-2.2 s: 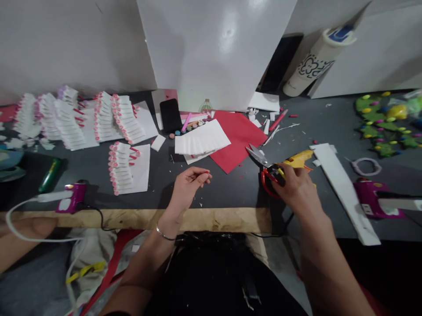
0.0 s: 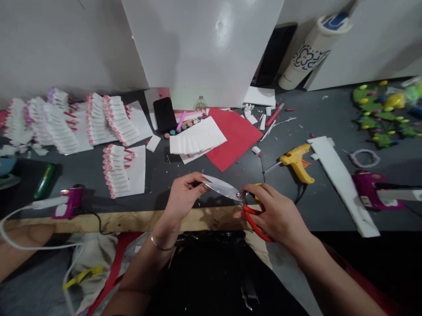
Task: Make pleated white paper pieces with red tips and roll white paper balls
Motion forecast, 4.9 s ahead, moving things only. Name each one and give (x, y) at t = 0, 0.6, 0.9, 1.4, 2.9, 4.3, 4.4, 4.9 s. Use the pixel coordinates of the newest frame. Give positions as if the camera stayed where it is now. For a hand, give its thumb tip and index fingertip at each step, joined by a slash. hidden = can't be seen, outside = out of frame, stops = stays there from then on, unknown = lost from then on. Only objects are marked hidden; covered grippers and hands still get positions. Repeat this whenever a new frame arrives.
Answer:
scissors with red and yellow handles: (239, 196) (261, 156) (256, 156) stops
yellow hot glue gun: (295, 158) (295, 158) (295, 158) (349, 155) (256, 204) (268, 209) (250, 210) (243, 212)
small red paper piece: (206, 180) (217, 178) (221, 178) (218, 179) (214, 176) (208, 170) (209, 170) (211, 174)
left hand: (212, 185)/(208, 185) (219, 179)/(219, 177) (224, 179)/(221, 178) (219, 180)/(218, 178) (212, 177)/(217, 176) (207, 168)/(207, 174) (208, 168)/(208, 174) (210, 168)/(211, 175)
right hand: (238, 206)/(241, 193) (255, 170)/(263, 156) (280, 164)/(274, 158) (332, 162)/(344, 147) (236, 207)/(245, 214) (241, 210)/(242, 205) (237, 209)/(237, 206) (233, 209)/(231, 207)

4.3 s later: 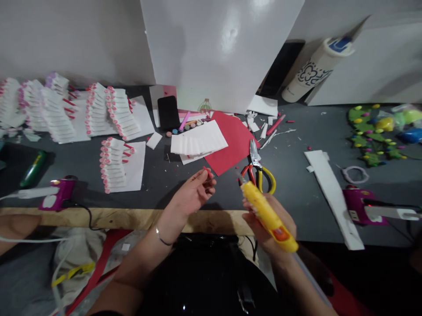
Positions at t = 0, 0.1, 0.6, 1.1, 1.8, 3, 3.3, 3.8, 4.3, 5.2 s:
yellow hot glue gun: (268, 216) (250, 216) (243, 218) (242, 217) (245, 218) (289, 171) stops
small red paper piece: (209, 172) (211, 172) (212, 177) (211, 177) (209, 175) (199, 170) (198, 172) (199, 179) (198, 166) (194, 159)
left hand: (209, 170)/(208, 177) (210, 170)/(209, 177) (212, 170)/(212, 178) (211, 170)/(212, 179) (209, 171)/(208, 175) (198, 170)/(199, 168) (197, 173)/(199, 172) (200, 179)/(197, 180) (186, 170)/(188, 168) (186, 171)/(189, 162)
right hand: (240, 215)/(241, 210) (235, 214)/(235, 210) (232, 213)/(230, 211) (234, 211)/(231, 213) (237, 211)/(235, 212) (209, 173)/(207, 173) (200, 173)/(198, 174) (198, 182)/(199, 179) (197, 169)/(198, 169) (196, 159)/(195, 159)

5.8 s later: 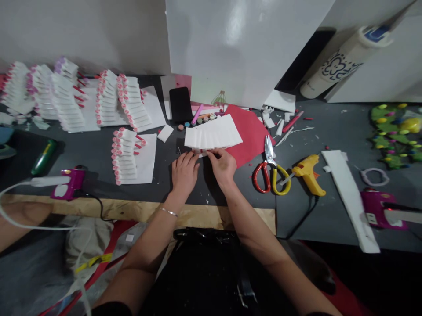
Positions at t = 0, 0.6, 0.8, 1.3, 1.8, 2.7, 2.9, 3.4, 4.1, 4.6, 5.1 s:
small red paper piece: (206, 152) (207, 151) (207, 151) (206, 151) (215, 160) (212, 158) (210, 153) stops
right hand: (209, 152)/(209, 153) (210, 152)/(209, 153) (210, 152)/(209, 153) (208, 151)/(207, 152) (215, 161)/(214, 163) (213, 160)/(211, 160) (212, 154)/(209, 155) (211, 152)/(209, 154) stops

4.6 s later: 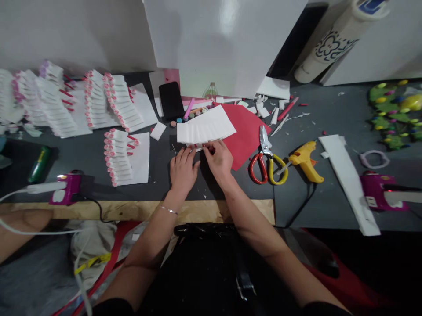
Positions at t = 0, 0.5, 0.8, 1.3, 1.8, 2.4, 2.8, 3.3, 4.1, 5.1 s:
scissors with red and yellow handles: (266, 150) (266, 150) (266, 150) (266, 150) (266, 150) (266, 150) (266, 150) (266, 150) (264, 148) (287, 147)
small red paper piece: (202, 147) (201, 146) (200, 147) (210, 149) (205, 159) (206, 159) (207, 156) (210, 156) (225, 164) (219, 162)
left hand: (198, 161)/(196, 150) (198, 161)/(196, 150) (198, 162)/(196, 150) (198, 161)/(196, 152) (204, 160)/(204, 159) (206, 161)/(206, 161) (205, 159)/(205, 159) (208, 158)/(208, 159) (227, 166)/(224, 164) (220, 162)/(218, 163)
right hand: (204, 147)/(204, 147) (203, 146)/(203, 147) (203, 147)/(202, 148) (212, 151)/(211, 154) (209, 160)/(208, 162) (223, 161)/(221, 164) (210, 158)/(207, 159) (216, 155)/(212, 156) (262, 176)/(266, 171) (276, 166)/(273, 149)

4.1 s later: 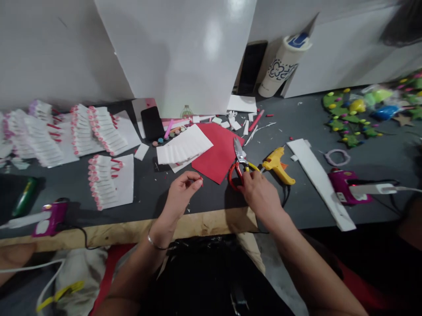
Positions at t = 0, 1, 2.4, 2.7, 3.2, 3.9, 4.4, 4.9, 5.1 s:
scissors with red and yellow handles: (241, 159) (255, 157) (234, 199) (234, 199) (234, 200) (236, 201) (252, 148) (237, 147) (236, 146)
small red paper piece: (200, 180) (195, 179) (206, 182) (208, 184) (207, 183) (207, 185) (198, 185) stops
left hand: (201, 182)/(199, 181) (195, 179)/(194, 180) (204, 186)/(207, 186) (205, 187)/(208, 186) (205, 187)/(208, 187) (207, 187)/(208, 187) (199, 182)/(196, 183) (192, 184)/(190, 184) (192, 185)/(191, 185)
right hand: (241, 186)/(244, 181) (244, 177)/(243, 161) (228, 214)/(235, 198) (228, 214)/(235, 197) (228, 215)/(235, 198) (231, 217)/(236, 202) (248, 163)/(256, 148) (234, 157)/(234, 150) (204, 181)/(201, 179)

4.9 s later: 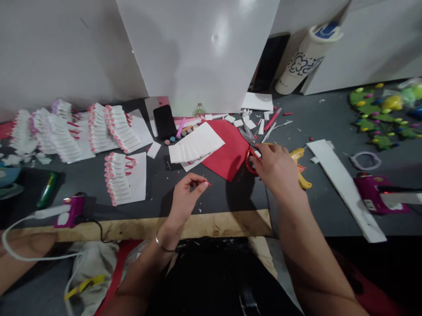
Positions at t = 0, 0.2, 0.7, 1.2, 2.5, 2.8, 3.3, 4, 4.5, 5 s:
small red paper piece: (208, 183) (209, 183) (201, 170) (196, 164) (195, 163) (194, 164) (202, 164) (199, 161) (199, 160) hidden
left hand: (206, 183)/(204, 182) (206, 184)/(204, 184) (193, 180)/(194, 175) (195, 182)/(194, 169) stops
right hand: (250, 156)/(250, 149) (219, 180)/(215, 178) (202, 172)/(200, 174) (197, 164)/(197, 165) (196, 162)/(198, 164) (194, 164)/(195, 165) (205, 164)/(202, 165) (201, 161)/(200, 162) (199, 161)/(199, 161) (197, 161)/(198, 163)

